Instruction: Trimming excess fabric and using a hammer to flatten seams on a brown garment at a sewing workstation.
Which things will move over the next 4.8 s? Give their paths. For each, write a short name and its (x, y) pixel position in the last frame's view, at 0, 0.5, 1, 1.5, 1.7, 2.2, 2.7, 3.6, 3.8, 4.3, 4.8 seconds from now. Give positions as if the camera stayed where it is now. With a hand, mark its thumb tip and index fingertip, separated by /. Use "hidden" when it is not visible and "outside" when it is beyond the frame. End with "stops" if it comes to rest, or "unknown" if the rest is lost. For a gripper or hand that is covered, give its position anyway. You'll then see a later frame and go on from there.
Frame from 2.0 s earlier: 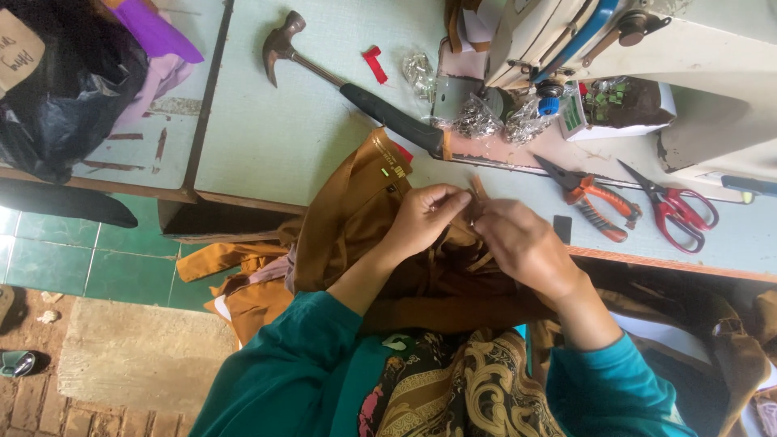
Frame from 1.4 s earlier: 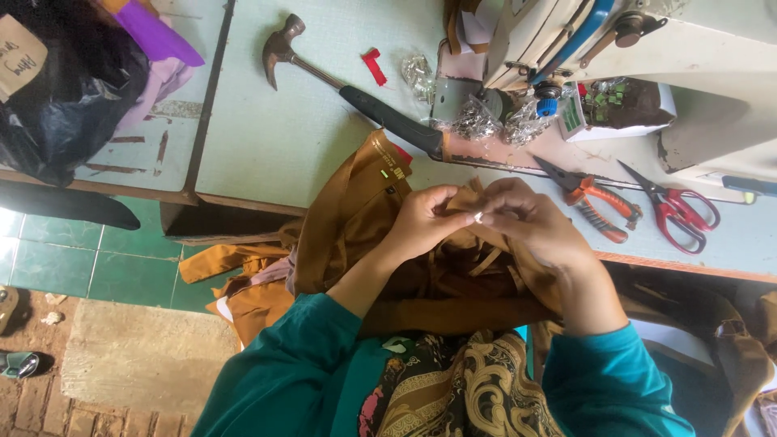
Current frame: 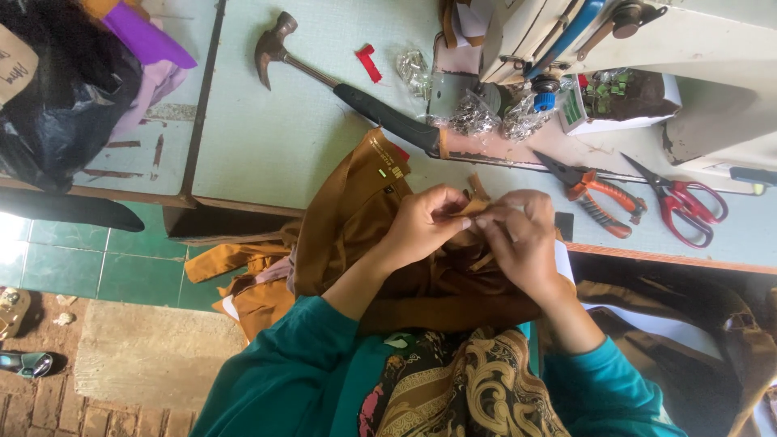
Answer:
brown trousers: (409, 251) (410, 252) (409, 252) (410, 254) (410, 254) (412, 254) (417, 254) (424, 255) stops
small silver trouser hook: hidden (475, 215) (472, 215) (473, 216) (480, 215) (495, 211) (510, 208) (514, 209) stops
left hand: (468, 223)/(469, 206) (468, 224)/(469, 199) (472, 217)/(472, 197) (474, 216)/(473, 199) (472, 219)/(473, 205) (487, 210)/(486, 199) (501, 190)/(501, 185) (508, 207)/(505, 204) (511, 211)/(501, 208) (505, 209)/(494, 207) (506, 198)/(503, 208)
right hand: (482, 217)/(486, 217) (481, 221)/(485, 215) (478, 214)/(483, 212) (481, 221)/(492, 206) (482, 222)/(489, 208) (500, 214)/(507, 208) (512, 216)/(528, 202) (518, 202)/(518, 198) (529, 198)/(527, 194) (520, 200)/(516, 189) (513, 218)/(523, 191)

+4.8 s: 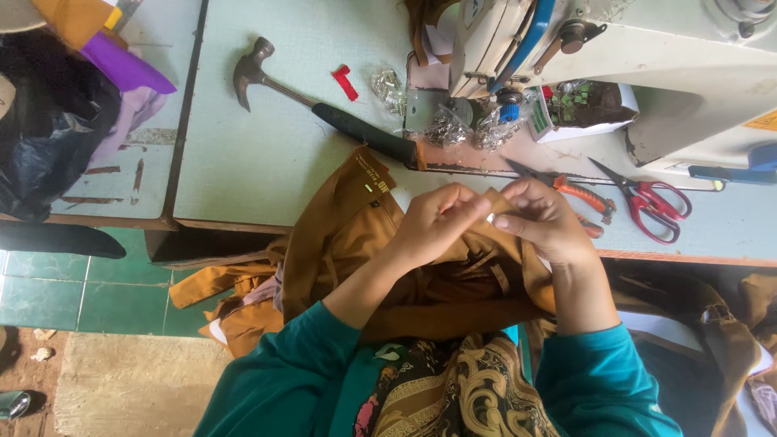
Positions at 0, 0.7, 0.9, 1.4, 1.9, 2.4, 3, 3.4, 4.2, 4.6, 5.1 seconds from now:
left hand: (480, 203)/(479, 214) (487, 204)/(482, 219) (487, 204)/(480, 218) (485, 205)/(480, 221) (485, 218)/(480, 213) (486, 221)/(481, 206) (463, 201)/(465, 178) (461, 214)/(457, 183) (442, 205)/(450, 195) (457, 208)/(452, 200) (457, 206)/(453, 195)
right hand: (490, 223)/(498, 196) (481, 228)/(491, 219) (481, 226)/(489, 218) (487, 230)/(494, 223) (485, 227)/(489, 210) (486, 225)/(490, 215) (487, 229)/(482, 230) (463, 242)/(464, 237) (458, 237)/(457, 209) (580, 100)/(572, 110) (560, 104)/(553, 106)

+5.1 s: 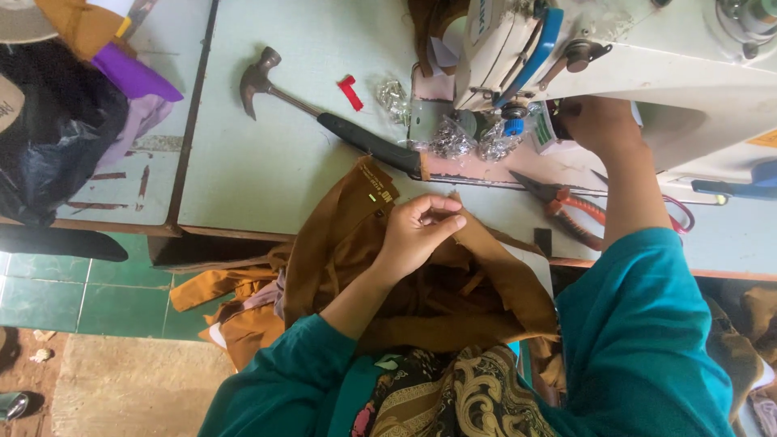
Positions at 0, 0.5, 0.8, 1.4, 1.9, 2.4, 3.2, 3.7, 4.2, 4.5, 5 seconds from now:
orange-handled pliers: (561, 200) (561, 200) (561, 200) (561, 200) (561, 200) (561, 200) (561, 205) (574, 211) (508, 277) (503, 275) (501, 267)
small metal backing plate: hidden (542, 181) (507, 223) (491, 222) (476, 222) (473, 226) (461, 212) (469, 208) stops
left hand: (462, 219)/(457, 208) (473, 224)/(468, 206) (476, 227)/(471, 209) (477, 230)/(471, 211) (473, 231)/(472, 211) (473, 233)/(476, 214) (459, 217)/(457, 208) (470, 215)/(468, 202) (472, 218)/(472, 200) (472, 221)/(472, 199) (462, 217)/(465, 200)
right hand: (565, 119)/(558, 120) (540, 189)/(533, 176) (507, 212)/(514, 200) (484, 220)/(484, 235) (485, 229)/(484, 222) (481, 232)/(478, 229) (554, 226)/(567, 213) (574, 226)/(575, 230) (525, 303)/(503, 307) (519, 298)/(500, 306) (491, 292)/(487, 295)

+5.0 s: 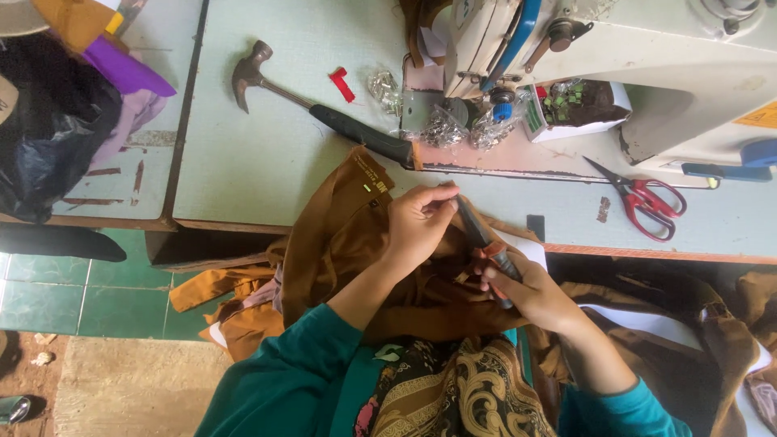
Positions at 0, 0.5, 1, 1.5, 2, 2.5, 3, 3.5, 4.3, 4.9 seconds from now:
brown trousers: (407, 267) (405, 266) (405, 267) (405, 267) (404, 267) (402, 264) (402, 266) (393, 256) (389, 254) (352, 259)
orange-handled pliers: (492, 250) (491, 253) (512, 243) (503, 242) (485, 252) (557, 202) stops
small metal backing plate: (463, 195) (461, 195) (461, 197) (459, 197) (447, 200) (436, 203) (444, 204) (436, 206) hidden hidden
left hand: (453, 203)/(456, 186) (454, 202)/(457, 184) (459, 207)/(461, 185) (454, 207)/(461, 186) (449, 208)/(455, 193) (434, 208)/(437, 195) (446, 212)/(445, 192) (439, 214)/(434, 198) (431, 208)/(426, 202) (434, 230)/(427, 220)
right hand: (484, 276)/(480, 280) (498, 275)/(481, 280) (503, 266)/(520, 257) (498, 263)/(515, 258) (484, 274)/(493, 286) (548, 224)/(569, 218) (513, 216)/(510, 198) (474, 172)/(465, 162) (459, 198)/(455, 191) (344, 132)/(330, 106)

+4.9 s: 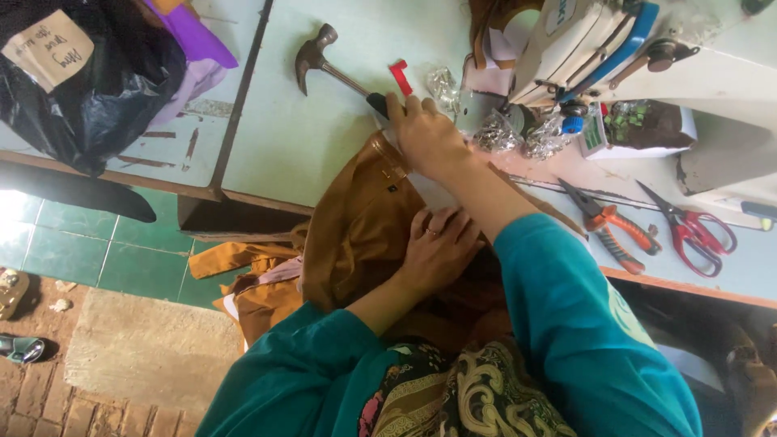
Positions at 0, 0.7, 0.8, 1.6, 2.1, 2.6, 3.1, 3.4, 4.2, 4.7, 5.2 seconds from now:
brown trousers: (395, 252) (428, 261) (428, 262) (425, 260) (426, 260) (425, 261) (424, 261) (410, 259) (399, 256) (433, 262) (454, 268)
claw hammer with black grip: (376, 102) (575, 254) (578, 267) (555, 271) (548, 270) (554, 266) (540, 238) (434, 137) (396, 113) stops
left hand: (482, 235)/(475, 225) (485, 256)/(484, 224) (482, 264)/(486, 224) (467, 272)/(488, 223) (465, 274)/(488, 223) (465, 272)/(487, 222) (465, 272)/(487, 222) (463, 271)/(486, 225) (470, 251)/(482, 227) (479, 211)/(487, 207) (528, 219)/(526, 211)
right hand: (401, 125)/(392, 98) (581, 295)/(586, 262) (587, 314)/(596, 269) (564, 313)/(569, 270) (556, 310)/(559, 266) (564, 307)/(565, 263) (551, 282)/(551, 233) (456, 175)/(443, 136) (418, 155)/(405, 126) (472, 261)/(496, 213) (557, 215)/(548, 214)

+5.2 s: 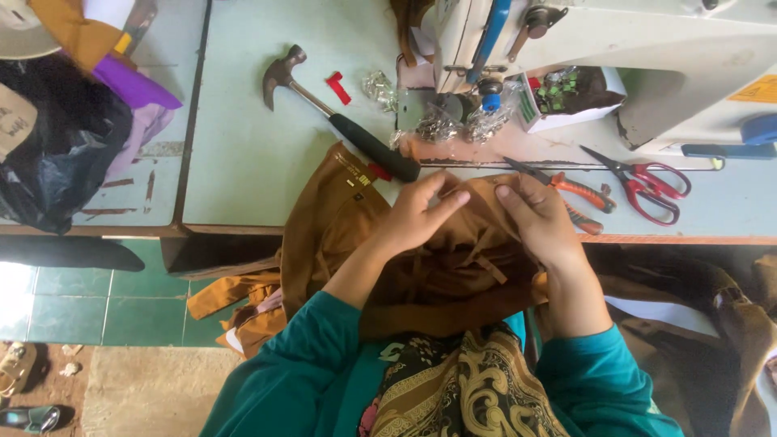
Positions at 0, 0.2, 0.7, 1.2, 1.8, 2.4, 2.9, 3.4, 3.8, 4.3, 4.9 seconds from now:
brown trousers: (410, 259) (409, 257) (408, 255) (410, 250) (409, 249) (380, 252) (370, 254) (371, 255) (375, 255) (375, 255) (381, 251)
small silver trouser hook: hidden (489, 185) (483, 183) (472, 160) (438, 144) (409, 174) (384, 201) (387, 192) (397, 188) (390, 176) (368, 184)
left hand: (468, 198)/(467, 191) (450, 195)/(460, 203) (435, 169)/(438, 173) (446, 185)/(448, 196) (415, 177)/(418, 180) (413, 203)/(442, 209) (428, 195)/(422, 190) (458, 215)/(437, 206) (461, 228)/(442, 216) (441, 199)/(433, 188) (462, 212)/(457, 210)
right hand: (497, 189)/(489, 191) (500, 185)/(494, 190) (498, 180)/(494, 193) (496, 169)/(494, 157) (498, 212)/(496, 203) (478, 228)/(461, 232) (449, 261)/(449, 252) (454, 214)/(445, 205) (451, 197)/(447, 190) (464, 264)/(466, 247) (485, 195)/(479, 191)

